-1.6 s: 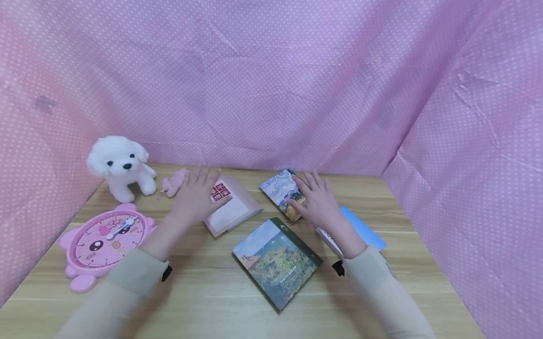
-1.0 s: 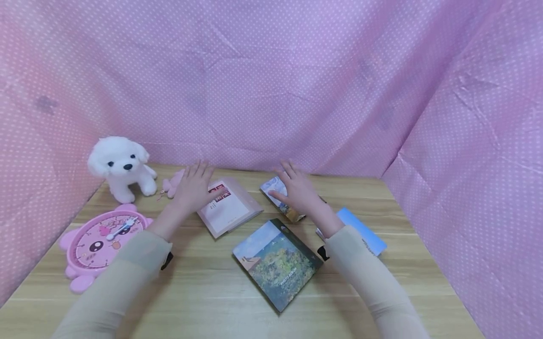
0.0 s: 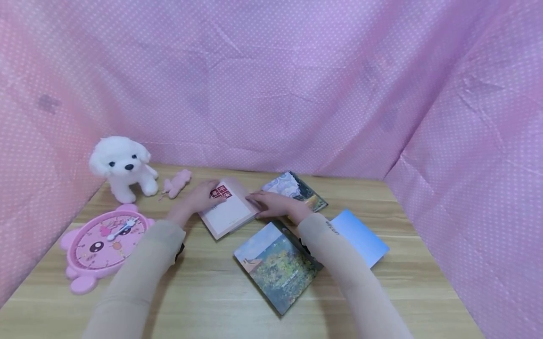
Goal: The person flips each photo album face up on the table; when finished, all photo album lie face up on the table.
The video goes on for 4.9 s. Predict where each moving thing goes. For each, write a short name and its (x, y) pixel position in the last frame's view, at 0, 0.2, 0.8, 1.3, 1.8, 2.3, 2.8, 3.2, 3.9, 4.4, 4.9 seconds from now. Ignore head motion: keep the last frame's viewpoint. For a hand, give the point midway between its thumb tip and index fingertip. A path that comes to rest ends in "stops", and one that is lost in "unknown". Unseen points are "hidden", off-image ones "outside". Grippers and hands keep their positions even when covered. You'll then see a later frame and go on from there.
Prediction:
pale pink photo album with red seal: (227, 207) (227, 207) (227, 205) (229, 202) (235, 198) (241, 189) (239, 185) (233, 189) (228, 199) (232, 203) (233, 204)
left hand: (218, 190) (218, 190) (220, 186) (221, 178) (219, 174) (219, 168) (214, 169) (210, 170) (202, 184) (201, 190) (203, 195)
right hand: (247, 208) (247, 207) (247, 203) (249, 198) (250, 195) (249, 188) (244, 190) (240, 194) (239, 209) (243, 212) (244, 212)

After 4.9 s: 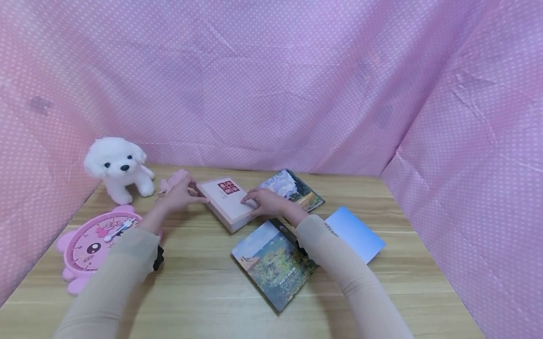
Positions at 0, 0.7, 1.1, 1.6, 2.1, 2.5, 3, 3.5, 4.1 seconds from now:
left hand: (199, 194) (197, 200) (196, 198) (216, 185) (243, 178) (265, 182) (271, 187) (271, 192) (269, 194)
right hand: (241, 211) (241, 215) (245, 211) (266, 199) (295, 191) (312, 190) (315, 198) stops

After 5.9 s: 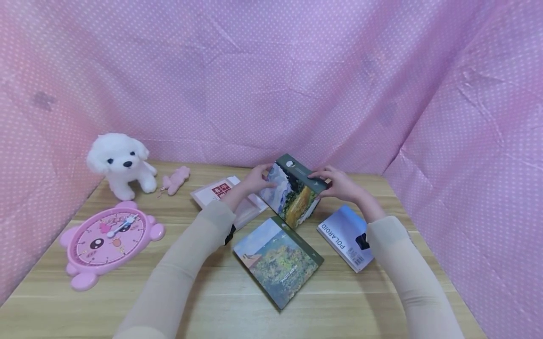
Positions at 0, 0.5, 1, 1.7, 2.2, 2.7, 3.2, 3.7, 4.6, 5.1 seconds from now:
small album with wheat field and clouds cover: (294, 191) (299, 186) (300, 181) (294, 185) (291, 187) (289, 191) (290, 193) stops
left hand: (272, 174) (276, 167) (276, 165) (272, 172) (270, 173) (269, 176) (269, 180) (269, 184) (266, 190) (265, 191)
right hand: (312, 188) (311, 189) (310, 186) (304, 194) (303, 198) (304, 203) stops

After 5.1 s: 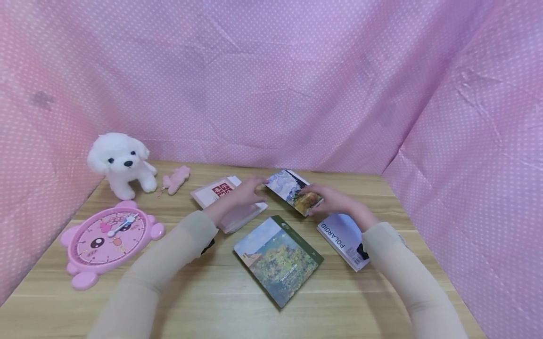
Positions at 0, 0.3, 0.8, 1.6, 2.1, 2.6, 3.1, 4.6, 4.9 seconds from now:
large green album with garden painting cover: (278, 261) (278, 261) (278, 261) (278, 261) (279, 260) (279, 260) (282, 255) (296, 233) (298, 229)
left hand: (265, 191) (266, 200) (273, 224) (269, 235) (269, 234) (271, 230) (270, 225) (272, 209) (271, 208)
right hand: (303, 205) (303, 211) (303, 233) (304, 260) (304, 259) (306, 258) (306, 254) (313, 242) (312, 241)

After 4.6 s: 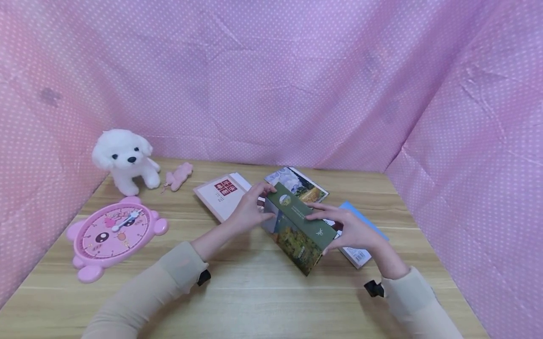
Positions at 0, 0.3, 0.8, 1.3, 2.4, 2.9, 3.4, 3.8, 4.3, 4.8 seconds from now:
large green album with garden painting cover: (298, 229) (299, 225) (300, 223) (295, 223) (283, 234) (285, 241) (285, 245) (283, 248) (281, 251) (278, 253)
left hand: (273, 205) (273, 204) (274, 203) (273, 200) (262, 211) (259, 218) (257, 225) (255, 235) (252, 242) (247, 245)
right hand: (314, 238) (313, 237) (313, 237) (308, 241) (298, 249) (299, 254) (297, 259) (295, 264) (293, 265) (288, 268)

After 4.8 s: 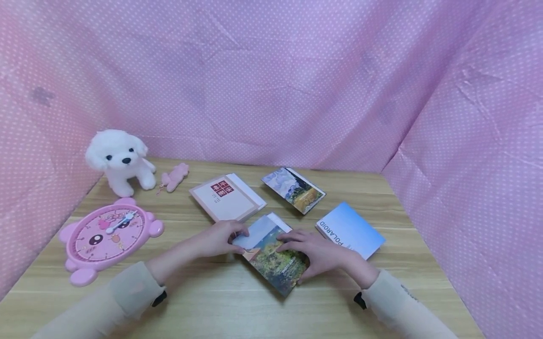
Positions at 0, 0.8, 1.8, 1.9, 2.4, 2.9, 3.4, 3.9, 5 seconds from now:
left hand: (244, 247) (248, 236) (310, 230) (314, 231) (319, 236) (316, 241) unknown
right hand: (285, 270) (298, 258) (356, 225) (360, 225) (375, 237) (371, 239) (371, 234) (371, 230) (368, 229)

